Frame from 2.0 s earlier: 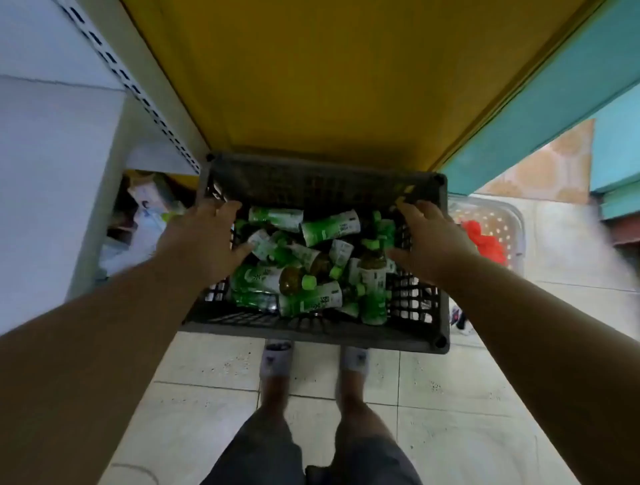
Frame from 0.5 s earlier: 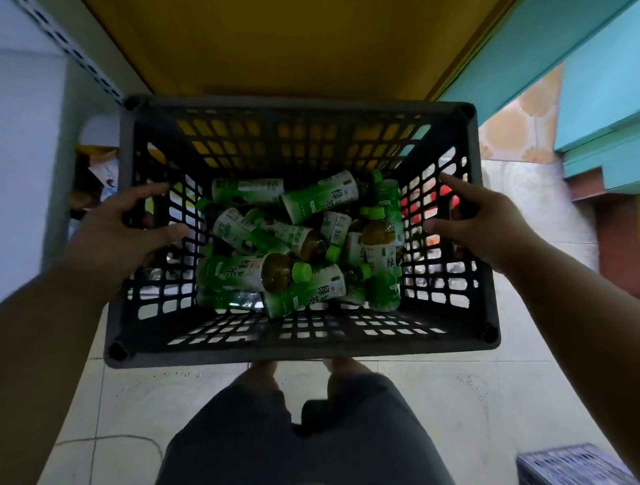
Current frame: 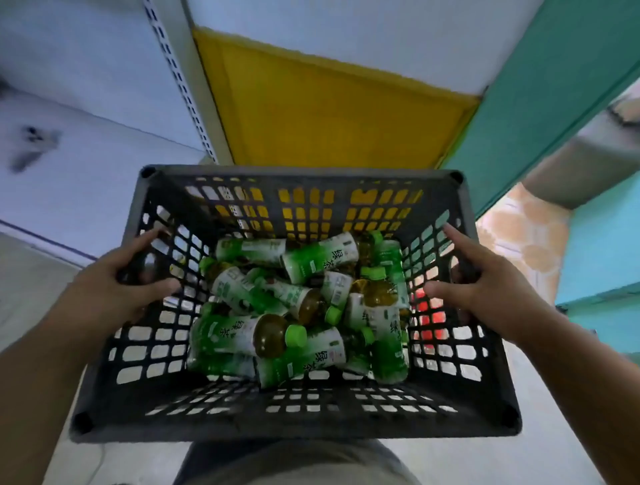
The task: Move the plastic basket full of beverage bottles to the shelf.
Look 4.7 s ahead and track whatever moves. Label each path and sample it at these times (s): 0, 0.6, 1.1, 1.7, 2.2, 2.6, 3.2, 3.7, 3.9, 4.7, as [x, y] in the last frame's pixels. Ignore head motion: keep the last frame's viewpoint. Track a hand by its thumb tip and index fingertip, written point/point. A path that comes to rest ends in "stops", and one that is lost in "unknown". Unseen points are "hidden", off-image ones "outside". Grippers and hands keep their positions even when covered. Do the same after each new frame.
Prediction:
black plastic basket: [300, 300] outside outside outside outside outside hidden hidden hidden hidden
left hand: [176, 286]/[162, 226] outside unknown
right hand: [427, 294]/[444, 218] [160, 432]/[170, 287] outside outside outside outside unknown

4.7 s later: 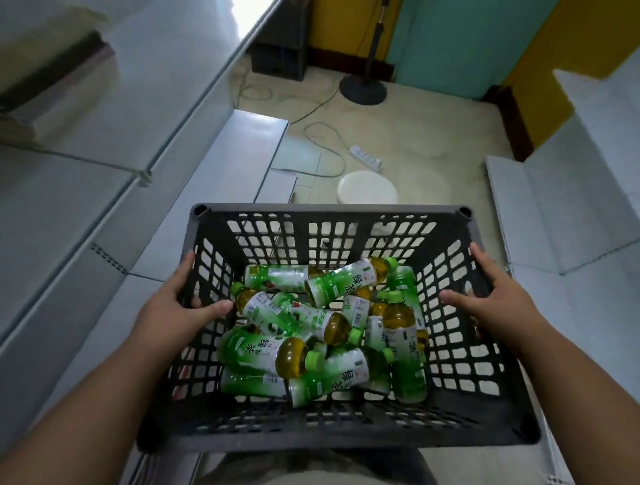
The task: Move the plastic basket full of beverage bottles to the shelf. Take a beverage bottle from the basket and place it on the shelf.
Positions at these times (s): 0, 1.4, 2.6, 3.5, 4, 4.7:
black plastic basket: [335, 325] [338, 287] [333, 326] stops
green tea bottle: [268, 354] [268, 354] [268, 354] [386, 323] [389, 337] [380, 321]
left hand: [232, 305]/[191, 247] [374, 357]/[368, 414] [372, 344]/[391, 373] [374, 333]/[395, 363] [373, 331]/[395, 363] [373, 319]/[392, 355]
right hand: [439, 298]/[470, 241] [286, 242]/[238, 236] [296, 321]/[272, 337] [368, 341]/[358, 349] [379, 358]/[362, 368] [380, 340]/[368, 353]

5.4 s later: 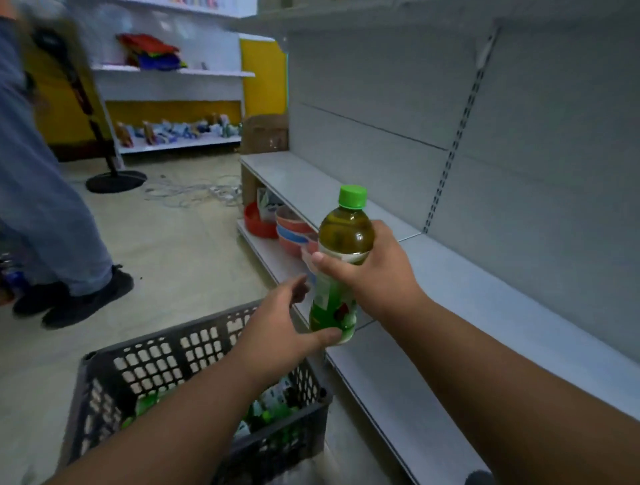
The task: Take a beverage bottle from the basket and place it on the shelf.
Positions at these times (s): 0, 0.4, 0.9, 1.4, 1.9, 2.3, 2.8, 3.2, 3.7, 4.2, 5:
green tea bottle: [340, 265] [409, 219] [448, 225] [449, 214] [447, 209] stops
green tea bottle: [155, 429] [155, 429] [155, 429] [155, 429] [155, 429] [155, 429] [155, 429] [155, 429] [155, 429] [154, 424] [160, 321]
left hand: [341, 332]/[307, 272] [413, 275]/[404, 240] [435, 273]/[417, 240] [433, 273]/[415, 239] [432, 274]/[416, 238] [415, 269]/[393, 231] [203, 365]/[166, 300] [81, 442]/[32, 394] [118, 432]/[68, 403] [119, 437]/[64, 404] [159, 384]/[122, 334]
right hand: [310, 255]/[343, 232] [387, 216]/[415, 202] [430, 221]/[457, 215] [430, 222]/[452, 216] [425, 215]/[457, 213] [411, 227]/[440, 208] [207, 309]/[225, 260] [85, 407]/[98, 353] [125, 441]/[136, 405] [137, 439]/[150, 424] [124, 344]/[152, 310]

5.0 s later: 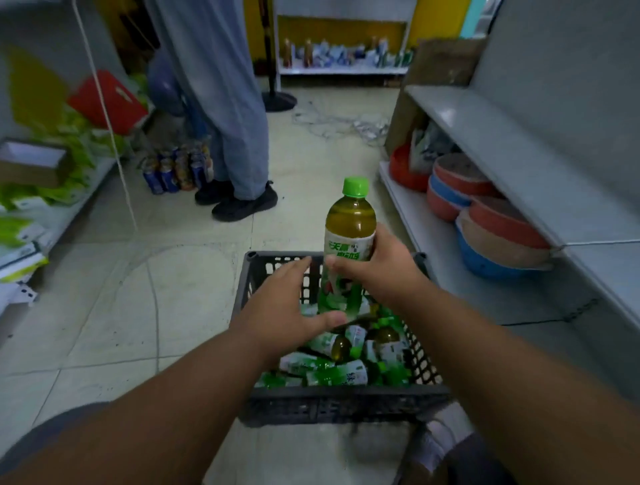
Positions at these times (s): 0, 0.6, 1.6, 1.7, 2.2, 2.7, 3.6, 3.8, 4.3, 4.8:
green tea bottle: [347, 250] outside outside outside outside outside stops
green tea bottle: [278, 381] [278, 381] [278, 381] [278, 381] [278, 381] [278, 381] [278, 381] [278, 381] [278, 381] [264, 389]
left hand: [348, 317]/[311, 251] outside outside outside outside outside [316, 310]/[295, 258] [286, 316]/[269, 273] [273, 320]/[237, 275] [274, 324]/[239, 274]
right hand: [322, 264]/[343, 236] outside outside outside outside outside [330, 302]/[334, 253] [299, 316]/[299, 277] [271, 345]/[274, 319] [271, 386]/[271, 373]

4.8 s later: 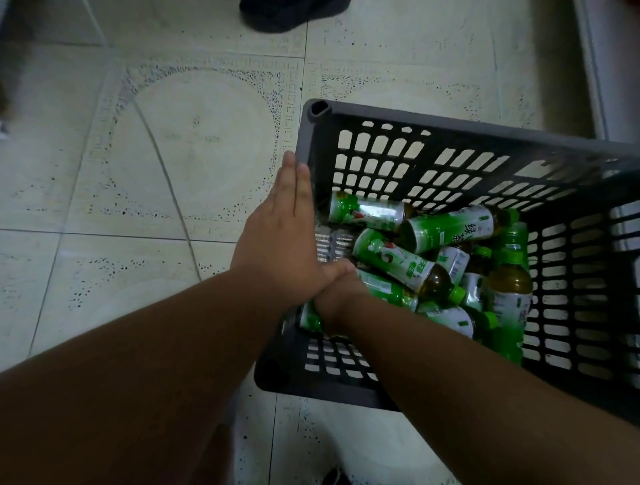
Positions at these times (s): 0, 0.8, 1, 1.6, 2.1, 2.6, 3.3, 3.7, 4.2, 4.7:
green tea bottle: [318, 319] [397, 258] [424, 253] hidden hidden hidden hidden hidden hidden hidden
left hand: [357, 263]/[299, 154] [356, 236]/[300, 160] [366, 243]/[303, 157] unknown
right hand: [325, 311]/[325, 290] [385, 256]/[417, 204] [410, 243]/[461, 205] unknown

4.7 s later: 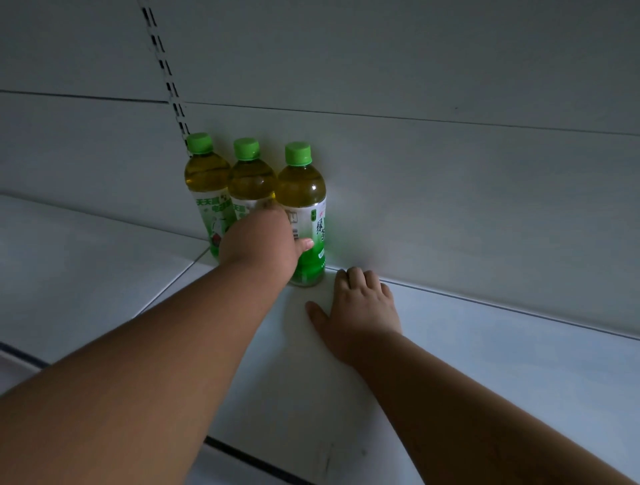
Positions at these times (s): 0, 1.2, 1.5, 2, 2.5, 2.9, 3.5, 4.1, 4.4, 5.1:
green tea bottle: [302, 214] hidden hidden hidden hidden hidden hidden [288, 226] stops
green tea bottle: outside outside outside outside outside outside hidden hidden [352, 384] [378, 263]

